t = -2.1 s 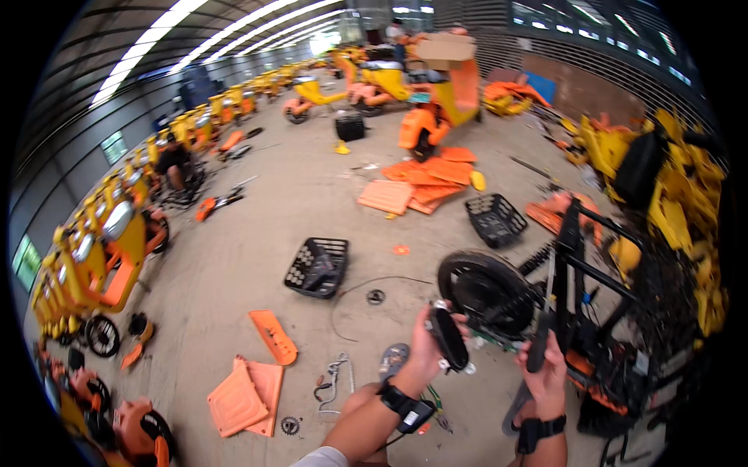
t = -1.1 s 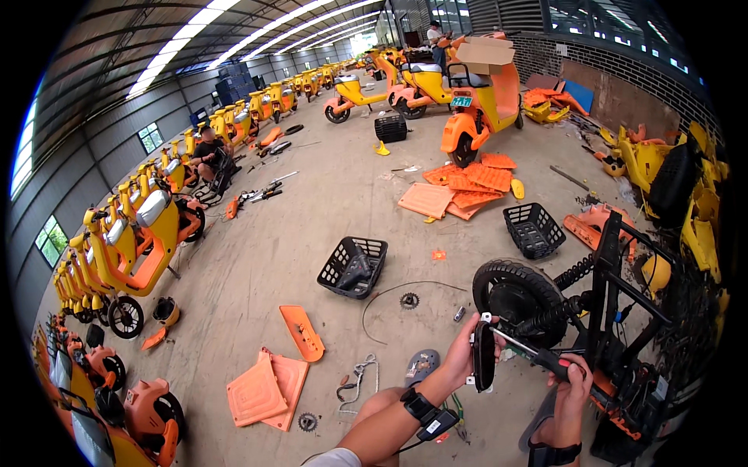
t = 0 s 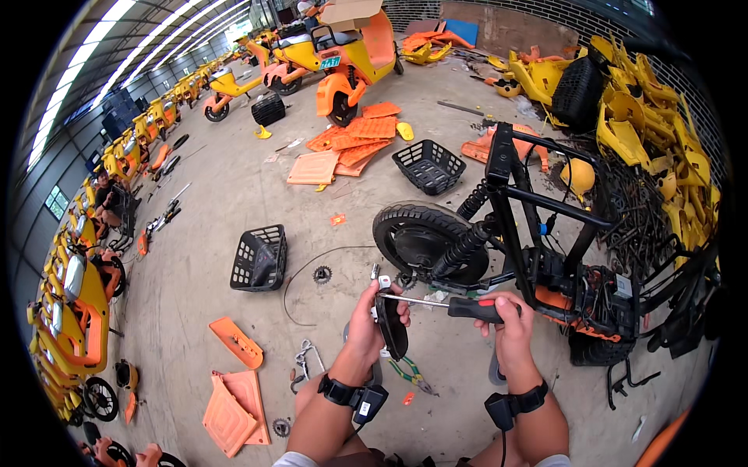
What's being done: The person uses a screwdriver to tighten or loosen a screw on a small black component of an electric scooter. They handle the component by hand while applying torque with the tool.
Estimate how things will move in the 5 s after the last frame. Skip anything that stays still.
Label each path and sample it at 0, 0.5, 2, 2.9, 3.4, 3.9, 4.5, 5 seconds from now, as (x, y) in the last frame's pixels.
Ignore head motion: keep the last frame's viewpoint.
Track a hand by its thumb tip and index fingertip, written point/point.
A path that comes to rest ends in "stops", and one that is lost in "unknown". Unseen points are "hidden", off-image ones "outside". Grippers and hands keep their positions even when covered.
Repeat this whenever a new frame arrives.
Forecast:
screwdriver with black and red handle: (453, 306) (452, 309) (447, 300) (450, 298) (450, 298) (453, 300) (466, 287) (498, 315)
left hand: (374, 281)/(399, 291) (371, 281)/(391, 291) (370, 284)/(388, 297) (368, 282)/(390, 296) (369, 285)/(392, 297) (369, 285)/(396, 296) (381, 285)/(413, 296) (390, 285)/(420, 300)
right hand: (502, 297)/(484, 299) (493, 297)/(480, 305) (489, 297)/(490, 274) (498, 289)/(498, 266) (492, 291)/(491, 274) (494, 290)/(499, 272) (510, 285)/(525, 263) (514, 286)/(526, 265)

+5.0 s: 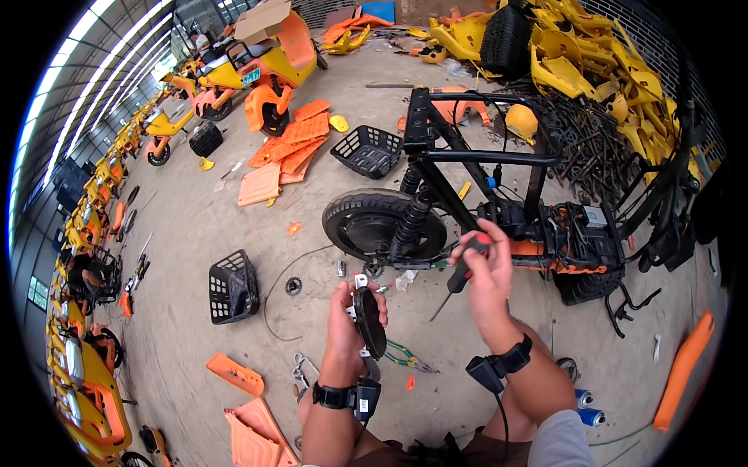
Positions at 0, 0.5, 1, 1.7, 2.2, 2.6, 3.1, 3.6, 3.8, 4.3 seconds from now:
black oval scooter component with white tabs: (369, 321) (381, 326) (381, 327) (381, 327) (381, 327) (380, 327) (380, 327) (383, 332) (385, 330) (360, 333)
screwdriver with black and red handle: (457, 283) (415, 305) (413, 307) (413, 306) (414, 306) (414, 306) (416, 302) (419, 302) (419, 296) (480, 274)
left hand: (341, 281)/(376, 288) (369, 289)/(393, 296) (370, 290)/(390, 303) (371, 290)/(390, 304) (371, 290)/(391, 304) (371, 290)/(390, 304) (375, 293)/(391, 304) (375, 295)/(394, 309) (369, 293)/(397, 305) (340, 296)/(368, 299)
right hand: (465, 250)/(473, 224) (394, 310)/(393, 298) (393, 312)/(393, 301) (393, 312)/(392, 302) (394, 311)/(392, 303) (392, 311)/(392, 302) (389, 312)/(388, 307) (392, 313)/(395, 310) (393, 309)/(396, 306) (521, 233)/(505, 221)

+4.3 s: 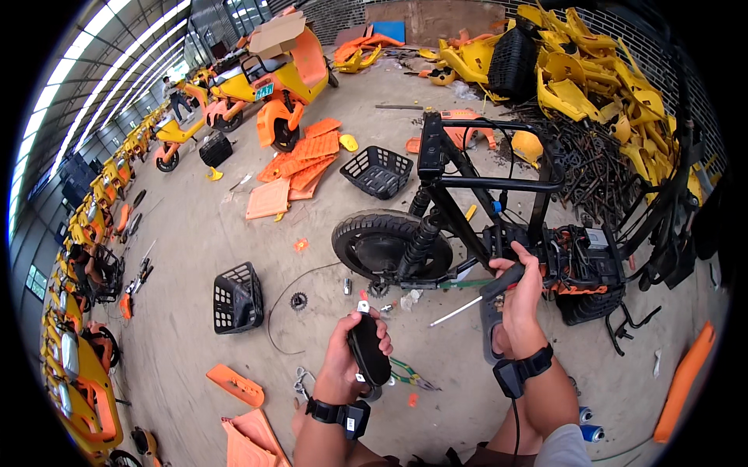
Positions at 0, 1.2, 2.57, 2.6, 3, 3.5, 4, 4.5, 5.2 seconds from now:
screwdriver with black and red handle: (485, 294) (432, 297) (424, 293) stops
right hand: (524, 255)/(510, 244) (486, 269)/(474, 272) (475, 273)/(473, 243) (474, 274)/(472, 245) (472, 278)/(466, 252) (461, 279)/(461, 257) (459, 278)/(463, 256) (456, 279)/(459, 263) (456, 277)/(459, 260)

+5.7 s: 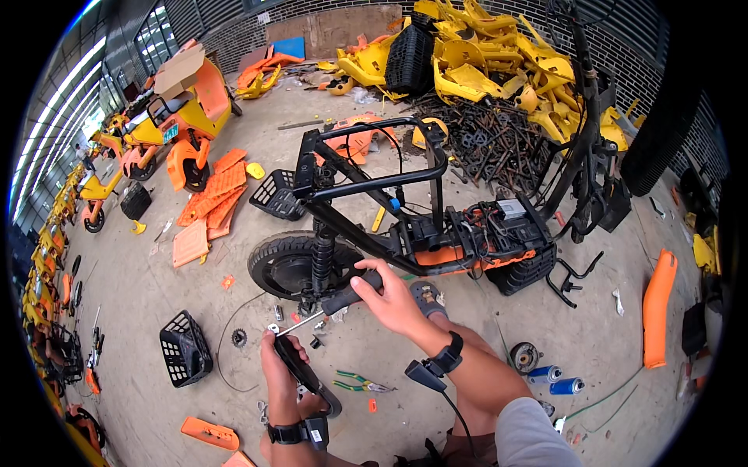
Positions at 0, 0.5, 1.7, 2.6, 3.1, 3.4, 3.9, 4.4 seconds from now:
screwdriver with black and red handle: (328, 307) (330, 306) (331, 315) (325, 299) (337, 271) (332, 263) (329, 257) (329, 258)
left hand: (266, 331)/(287, 335) (267, 332)/(291, 336) (264, 334)/(281, 333) (255, 333)/(273, 327) (254, 336)/(273, 330) (259, 334)/(280, 331) (256, 338)/(277, 333) (250, 338)/(274, 333)
right hand: (357, 285)/(360, 264) (359, 285)/(360, 263) (349, 292)/(355, 296) (325, 317)/(313, 323) (345, 279)/(328, 290) (340, 268)/(323, 278) (332, 260)/(325, 270) (330, 259)/(323, 268)

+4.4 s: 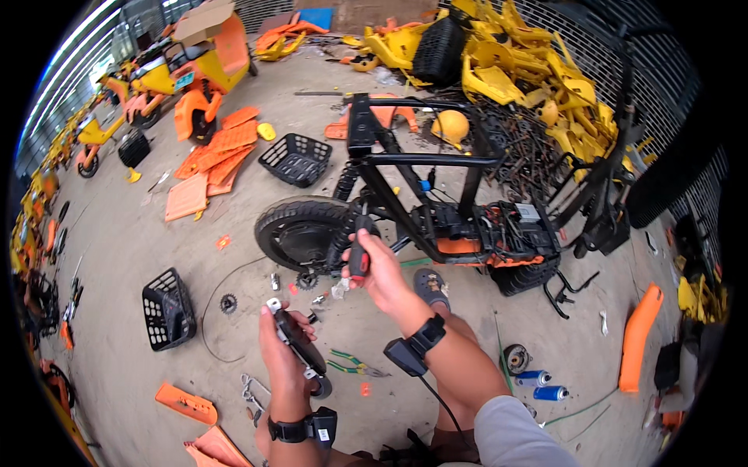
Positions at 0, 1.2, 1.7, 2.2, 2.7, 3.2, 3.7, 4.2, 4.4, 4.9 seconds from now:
black oval scooter component with white tabs: (298, 341) (319, 335) (337, 331) (317, 335) (312, 339) (316, 336) (303, 321) (276, 328) stops
screwdriver with black and red handle: (362, 229) (356, 229) (358, 232) (360, 231) (365, 231) (365, 252) (363, 285) (345, 313) stops
left hand: (262, 308)/(288, 304) (287, 300)/(310, 302) (312, 293)/(330, 295) (287, 300)/(308, 300) (279, 302)/(302, 302) (264, 300)/(311, 300) (258, 294)/(294, 280) (239, 307)/(268, 297) (243, 312)/(269, 301) (251, 312)/(273, 305)
right hand: (365, 230)/(352, 239) (370, 237)/(342, 243) (376, 253)/(356, 250) (364, 245)/(351, 246) (375, 235)/(352, 241) (358, 270)/(346, 275) (378, 300)/(372, 295) (367, 321)/(363, 307) stops

